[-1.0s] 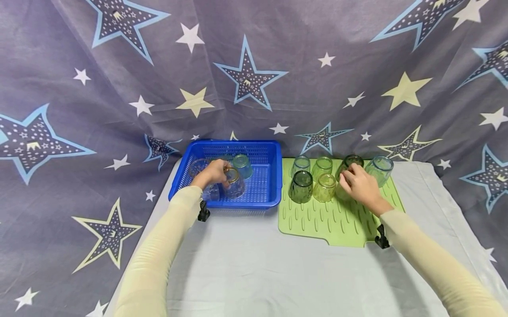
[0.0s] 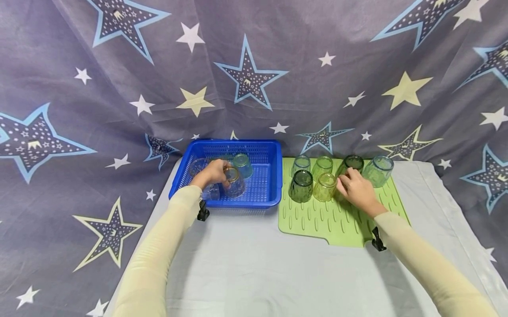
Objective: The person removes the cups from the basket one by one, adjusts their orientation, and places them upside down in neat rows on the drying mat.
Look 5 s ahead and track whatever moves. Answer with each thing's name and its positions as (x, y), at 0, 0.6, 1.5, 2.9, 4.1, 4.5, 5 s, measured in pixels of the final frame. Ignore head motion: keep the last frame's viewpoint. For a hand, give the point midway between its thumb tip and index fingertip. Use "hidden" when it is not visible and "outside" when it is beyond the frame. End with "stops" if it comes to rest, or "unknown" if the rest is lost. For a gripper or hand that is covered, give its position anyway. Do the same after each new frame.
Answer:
large yellow-tinted glass cup: (233, 182) (233, 182) (233, 181) (232, 177) (243, 162) (250, 159) (260, 155)
left hand: (225, 178) (224, 180) (227, 179) (228, 172) (239, 158) (247, 155) (256, 152)
right hand: (332, 179) (333, 180) (333, 180) (333, 180) (332, 181) (332, 180) (333, 166)

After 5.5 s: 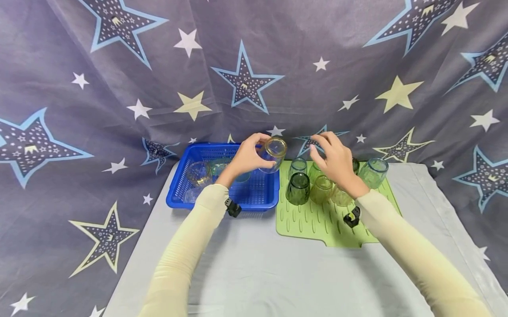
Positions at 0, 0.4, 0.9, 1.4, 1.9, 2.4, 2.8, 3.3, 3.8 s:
large yellow-tinted glass cup: (271, 155) (279, 154) (285, 154) (286, 156) (285, 160) (284, 158) (291, 159) (313, 152) (345, 151)
left hand: (267, 152) (275, 151) (283, 154) (284, 154) (284, 158) (283, 156) (270, 152) (225, 149) (206, 158)
right hand: (305, 142) (284, 140) (275, 142) (275, 146) (276, 150) (275, 149) (281, 145) (305, 134) (336, 135)

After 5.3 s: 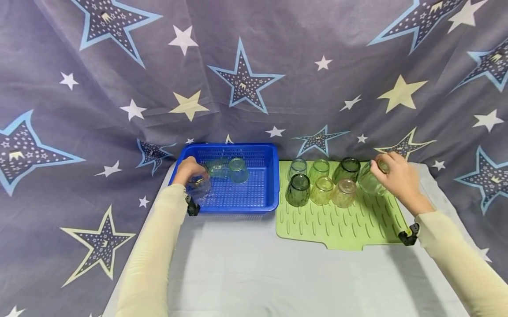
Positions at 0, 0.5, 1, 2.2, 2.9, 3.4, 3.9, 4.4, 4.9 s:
large yellow-tinted glass cup: (375, 176) (370, 183) (367, 186) (366, 191) stops
right hand: (367, 162) (361, 168) (359, 172) (357, 179) stops

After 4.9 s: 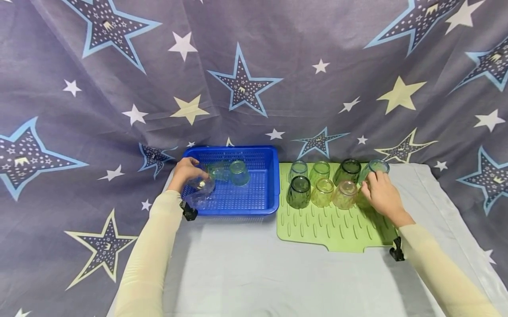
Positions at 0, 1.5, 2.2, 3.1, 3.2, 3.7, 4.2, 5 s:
tall clear glass with amber base: (202, 182) (236, 160) (251, 157) (262, 156) (264, 156) (270, 153) (277, 152) (279, 154)
left hand: (198, 171) (223, 151) (238, 152) (248, 149) (249, 149) (255, 148) (261, 146) (268, 144)
right hand: (360, 183) (360, 184) (360, 184) (355, 165) (350, 161) (316, 142) (282, 140) (277, 140)

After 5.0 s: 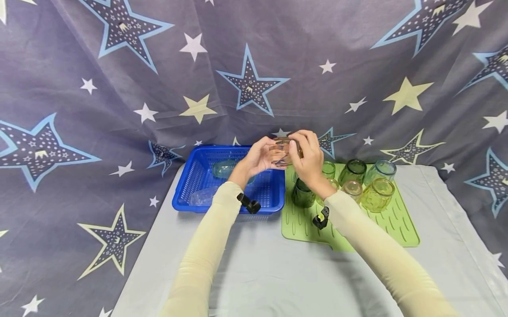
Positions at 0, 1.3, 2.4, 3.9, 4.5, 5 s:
tall clear glass with amber base: (285, 152) (289, 153) (298, 161) (304, 180) (304, 192) (305, 199)
left hand: (274, 143) (275, 144) (246, 154) (243, 168) stops
right hand: (284, 139) (287, 139) (293, 147) (295, 171) (293, 182) (292, 191)

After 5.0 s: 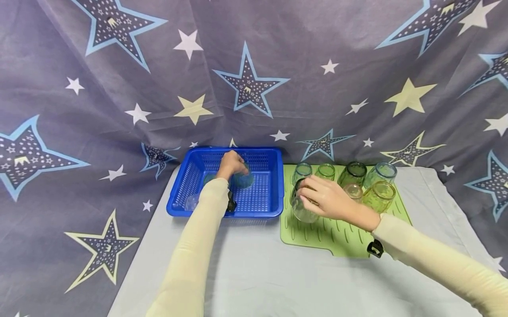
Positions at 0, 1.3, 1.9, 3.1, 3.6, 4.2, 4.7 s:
tall clear glass with amber base: (306, 204) (305, 214) (303, 217) (301, 220) stops
right hand: (292, 195) (288, 209) (286, 211) (284, 216) stops

